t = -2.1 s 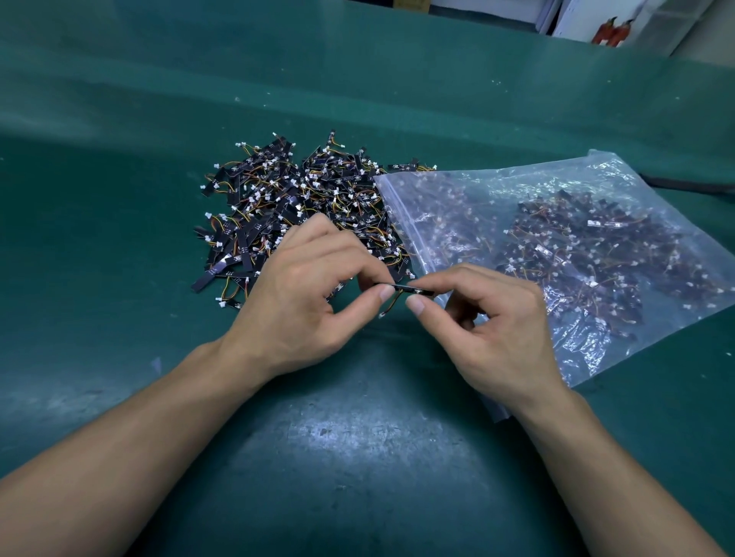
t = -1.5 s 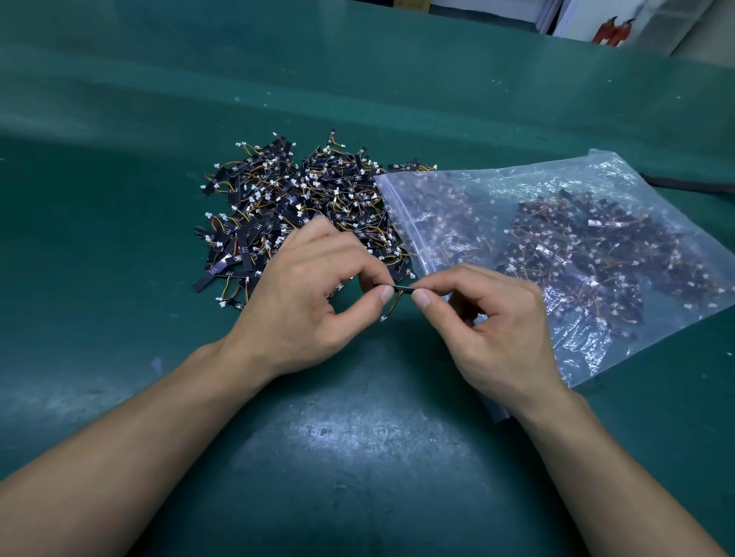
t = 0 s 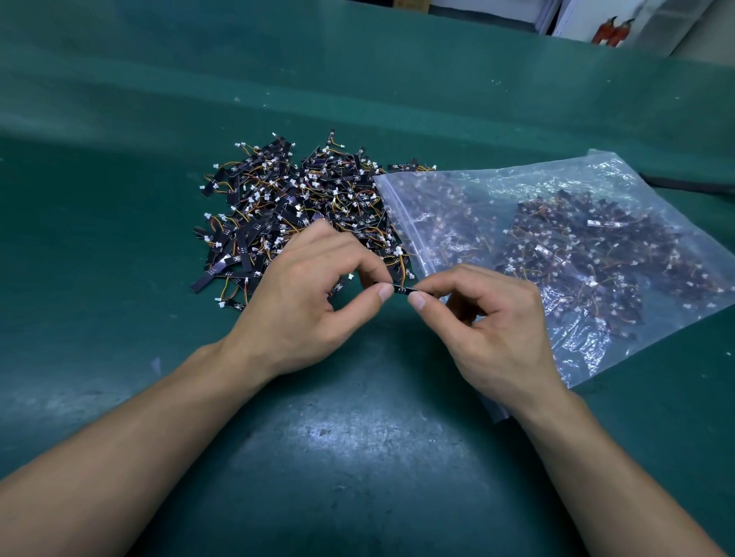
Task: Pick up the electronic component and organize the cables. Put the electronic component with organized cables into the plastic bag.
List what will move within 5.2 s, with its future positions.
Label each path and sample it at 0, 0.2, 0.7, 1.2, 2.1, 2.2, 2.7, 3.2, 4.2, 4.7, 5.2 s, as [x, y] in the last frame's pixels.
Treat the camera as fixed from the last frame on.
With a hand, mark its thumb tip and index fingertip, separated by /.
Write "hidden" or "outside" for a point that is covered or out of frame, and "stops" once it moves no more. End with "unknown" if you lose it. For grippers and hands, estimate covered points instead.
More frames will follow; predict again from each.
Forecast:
clear plastic zip bag of components: [555, 251] [555, 251] [555, 251] [555, 251] [555, 251] [555, 251] [559, 252] [585, 246] [566, 254] [552, 252] [552, 252]
small black circuit strip with wires: [403, 291] [407, 291] [402, 289] [410, 283] [404, 288] [403, 286] [399, 288] [441, 278] hidden hidden hidden
left hand: [385, 281]/[379, 284] [384, 279]/[376, 287] [384, 281]/[376, 287] [390, 277]/[381, 277] [385, 283]/[379, 290] [383, 283]/[379, 288] [382, 282]/[368, 294] [427, 267]/[416, 274] [357, 260]/[346, 263] [342, 292]/[337, 288] [348, 259]/[343, 256]
right hand: [414, 293]/[414, 297] [409, 296]/[412, 294] [413, 292]/[413, 292] [418, 289]/[416, 288] [415, 290]/[414, 296] [416, 289]/[414, 297] [446, 301]/[448, 263] [490, 269]/[478, 248] [442, 289]/[442, 281] [432, 290]/[433, 290] [422, 295]/[422, 293]

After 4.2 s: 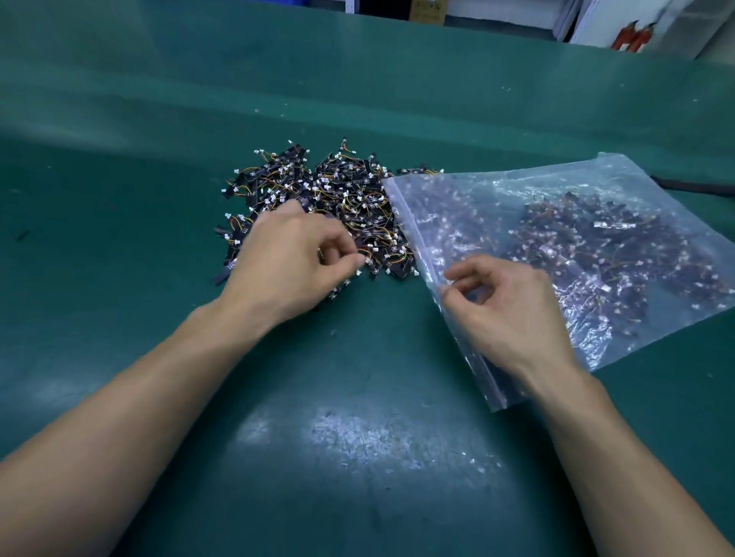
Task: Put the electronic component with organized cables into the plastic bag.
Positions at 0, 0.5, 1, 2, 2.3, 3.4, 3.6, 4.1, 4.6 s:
small black circuit strip with wires: hidden hidden hidden [414, 274] [401, 282] [398, 290] stops
left hand: [363, 256]/[353, 259] [349, 286]/[344, 283] [354, 254]/[349, 252] [393, 298]/[388, 282] [381, 276]/[375, 251] [383, 282]/[376, 285] [386, 291]/[380, 279] [386, 290]/[379, 285] [386, 286]/[379, 288]
right hand: [444, 284]/[444, 277] [435, 286]/[434, 286] [424, 290]/[424, 288] [418, 279]/[413, 288] [411, 289]/[406, 292] [407, 295]/[405, 289] [410, 293]/[408, 292] [407, 294]/[404, 296] [405, 296]/[405, 299]

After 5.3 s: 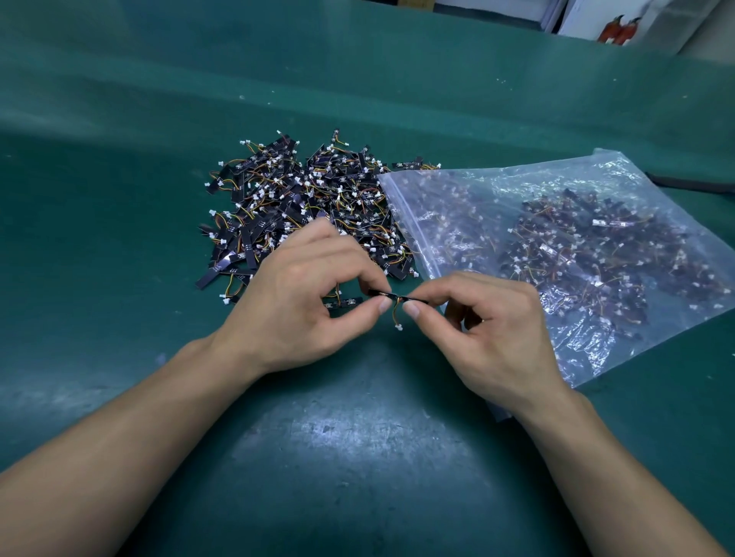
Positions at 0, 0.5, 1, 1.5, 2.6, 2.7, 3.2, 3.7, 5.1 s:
clear plastic zip bag of components: [558, 250] [558, 250] [558, 250] [558, 250] [558, 250] [558, 250] [558, 250] [558, 250] [579, 251]
right hand: [409, 301]/[412, 307] [406, 305]/[409, 294] [409, 303]/[410, 299] [414, 295]/[412, 301] [407, 303]/[408, 294] [408, 301]/[408, 301] [404, 306]/[408, 292] [409, 299]/[408, 306] [472, 281]/[463, 256]

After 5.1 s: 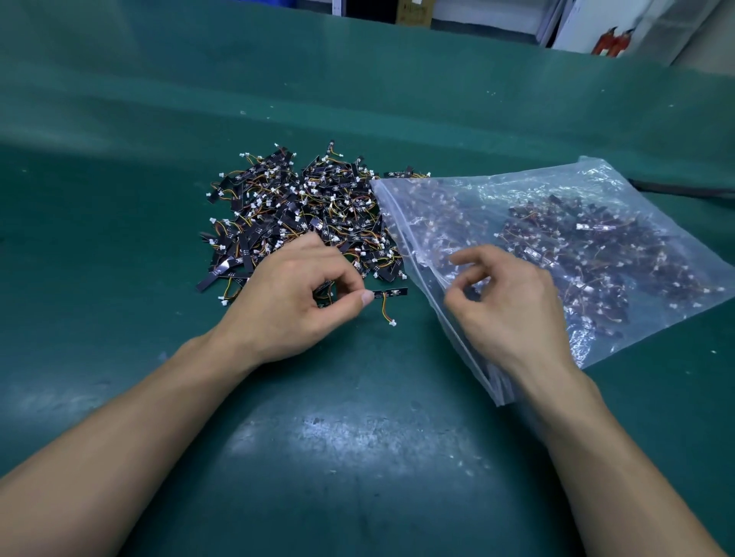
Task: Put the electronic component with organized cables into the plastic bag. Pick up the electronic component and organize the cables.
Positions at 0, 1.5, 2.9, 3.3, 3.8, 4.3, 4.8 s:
left hand: [370, 288]/[355, 298] [345, 268]/[338, 265] [376, 279]/[360, 274] [373, 283]/[364, 285] [379, 291]/[372, 288] stops
right hand: [455, 282]/[447, 259] [421, 289]/[424, 287] [400, 287]/[396, 301] [402, 283]/[398, 293] [402, 290]/[397, 295] [396, 297]/[394, 290] [398, 295]/[395, 302]

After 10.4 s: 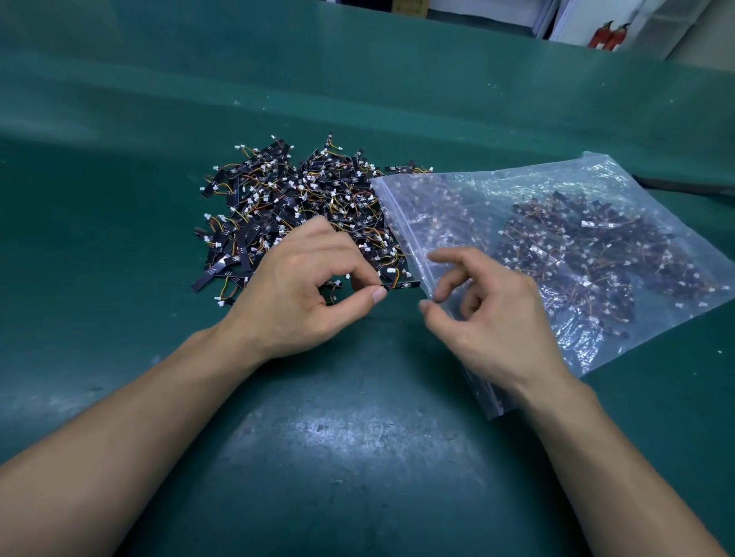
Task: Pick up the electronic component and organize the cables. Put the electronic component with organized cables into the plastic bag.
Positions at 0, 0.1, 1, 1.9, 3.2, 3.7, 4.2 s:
clear plastic zip bag of components: [549, 251] [551, 251] [586, 249] [544, 253] stops
small black circuit strip with wires: hidden hidden [335, 312] [339, 308] [396, 290] stops
left hand: [381, 285]/[371, 291] [382, 291]/[368, 296] [491, 271]/[490, 282] [346, 279]/[342, 276] [374, 285]/[364, 290] [376, 289]/[368, 292] [377, 291]/[370, 292]
right hand: [422, 303]/[425, 261] [426, 310]/[437, 250] [519, 247]/[523, 214] [412, 301]/[414, 295] [401, 297]/[397, 292] [396, 301]/[397, 288] [396, 305]/[395, 292]

